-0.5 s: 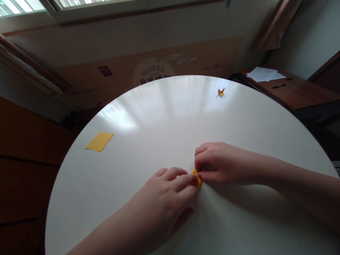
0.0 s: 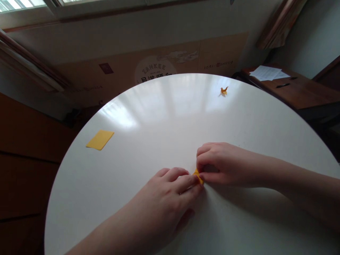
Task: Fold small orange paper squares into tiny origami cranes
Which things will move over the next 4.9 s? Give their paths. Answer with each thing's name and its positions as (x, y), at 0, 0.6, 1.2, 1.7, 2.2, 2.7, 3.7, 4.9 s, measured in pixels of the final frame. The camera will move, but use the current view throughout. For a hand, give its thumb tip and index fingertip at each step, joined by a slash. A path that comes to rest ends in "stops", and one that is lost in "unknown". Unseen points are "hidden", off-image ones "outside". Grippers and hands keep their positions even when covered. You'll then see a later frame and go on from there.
left hand: (194, 207)/(208, 193) (196, 206)/(206, 196) (192, 204)/(203, 200) (193, 205)/(209, 193) (195, 204)/(208, 193) (192, 208)/(201, 208) (192, 208)/(201, 205) (192, 215)/(208, 199)

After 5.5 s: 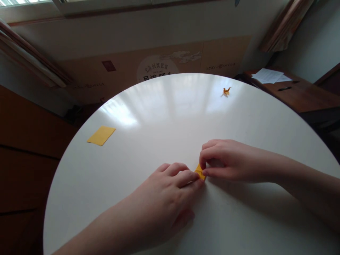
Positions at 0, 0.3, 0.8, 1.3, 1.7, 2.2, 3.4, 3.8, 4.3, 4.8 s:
left hand: (192, 210)/(209, 190) (194, 210)/(210, 190) (194, 209)/(209, 191) (195, 207)/(210, 189) (196, 211)/(211, 189) (195, 213)/(207, 190) (168, 157)/(175, 151) (139, 149)/(143, 147) (156, 139)/(155, 138) (147, 126)/(148, 127)
right hand: (208, 172)/(207, 174) (207, 171)/(207, 176) (207, 170)/(209, 176) (207, 170)/(209, 175) (207, 167)/(207, 173) (207, 170)/(212, 169) (214, 127)/(205, 122) (211, 125)/(204, 117) (209, 116)/(207, 111) (212, 110)/(209, 108)

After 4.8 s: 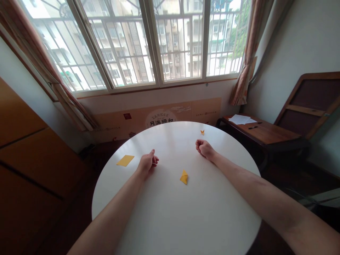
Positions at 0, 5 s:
left hand: (158, 152)/(158, 153) (184, 176)/(187, 176)
right hand: (192, 143)/(192, 142) (215, 248)/(209, 254)

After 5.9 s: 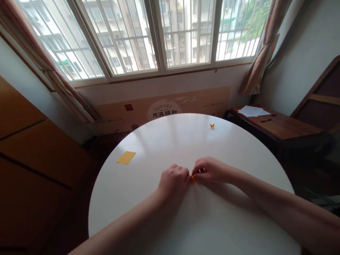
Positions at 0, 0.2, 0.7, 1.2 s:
left hand: (187, 175)/(186, 180) (186, 178)/(185, 183) (188, 191)/(192, 180) (188, 189)/(191, 181)

